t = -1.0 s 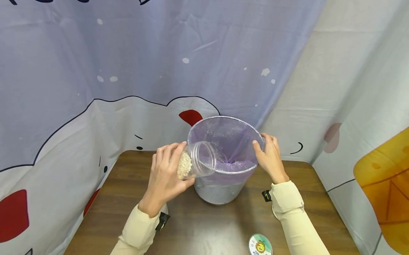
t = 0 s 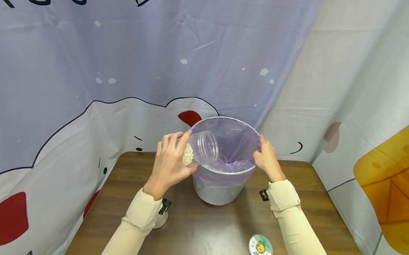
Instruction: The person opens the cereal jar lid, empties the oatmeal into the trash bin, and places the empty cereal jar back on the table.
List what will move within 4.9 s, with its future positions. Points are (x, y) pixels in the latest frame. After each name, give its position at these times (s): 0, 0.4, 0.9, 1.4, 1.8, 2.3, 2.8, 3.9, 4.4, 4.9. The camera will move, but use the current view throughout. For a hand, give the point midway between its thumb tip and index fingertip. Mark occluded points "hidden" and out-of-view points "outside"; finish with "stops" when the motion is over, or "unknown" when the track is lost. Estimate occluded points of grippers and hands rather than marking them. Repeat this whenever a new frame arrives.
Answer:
large clear plastic cereal jar: (197, 149) (198, 148) (197, 146) (198, 145) (199, 144) (198, 142) (198, 141) (199, 140) stops
left hand: (192, 148) (192, 146) (192, 143) (193, 141) (193, 140) (192, 137) (190, 137) (191, 135) (193, 135) (194, 134)

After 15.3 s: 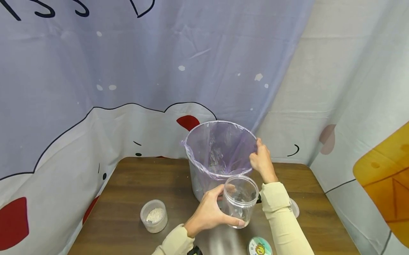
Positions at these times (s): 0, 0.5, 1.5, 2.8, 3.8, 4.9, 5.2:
large clear plastic cereal jar: (239, 201) (238, 207) (234, 221) (233, 227) (232, 229) (230, 228) (228, 234)
small clear jar of oatmeal: (295, 212) (295, 212) (295, 212) (295, 212) (295, 212) (295, 212) (275, 211)
translucent lid of the small jar: (295, 208) (295, 208) (295, 208) (295, 208) (295, 208) (295, 208) (280, 207)
left hand: (237, 203) (235, 210) (233, 223) (231, 230) (230, 231) (229, 230) (226, 231)

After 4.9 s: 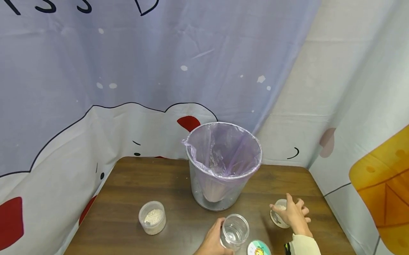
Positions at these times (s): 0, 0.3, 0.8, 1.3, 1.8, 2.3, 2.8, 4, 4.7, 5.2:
large clear plastic cereal jar: (234, 232) (231, 250) stops
small clear jar of oatmeal: (281, 215) (281, 214) (281, 216) (278, 217) (271, 215) (245, 216) (222, 219) (211, 224) (215, 228) (214, 224)
translucent lid of the small jar: (284, 209) (284, 211) (283, 212) (282, 213) (275, 210) (251, 211) (228, 214) (223, 221) (227, 228) (226, 224)
left hand: (229, 233) (226, 233) (222, 227) (225, 220) (227, 216) (226, 214) (224, 210) (217, 214) stops
right hand: (275, 197) (276, 207) (280, 205) (278, 207) (271, 201) (250, 198) (229, 201) (219, 206) (217, 215) (220, 204)

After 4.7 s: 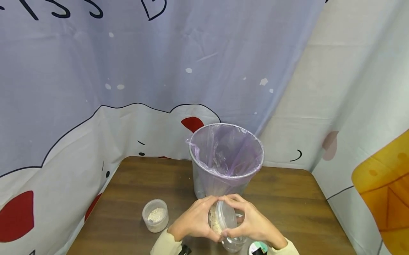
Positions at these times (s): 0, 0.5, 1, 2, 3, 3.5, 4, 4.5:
small clear jar of oatmeal: (216, 218) (216, 215) (217, 215) (216, 221) (215, 221) (213, 220) (207, 213) (207, 211)
translucent lid of the small jar: (227, 217) (227, 215) (228, 214) (226, 219) (227, 220) (234, 217) (246, 216) (256, 216)
left hand: (221, 215) (219, 214) (219, 210) (219, 220) (218, 220) (214, 218) (208, 212) (208, 210)
right hand: (218, 212) (222, 203) (223, 200) (216, 216) (218, 217) (224, 214) (235, 211) (245, 211)

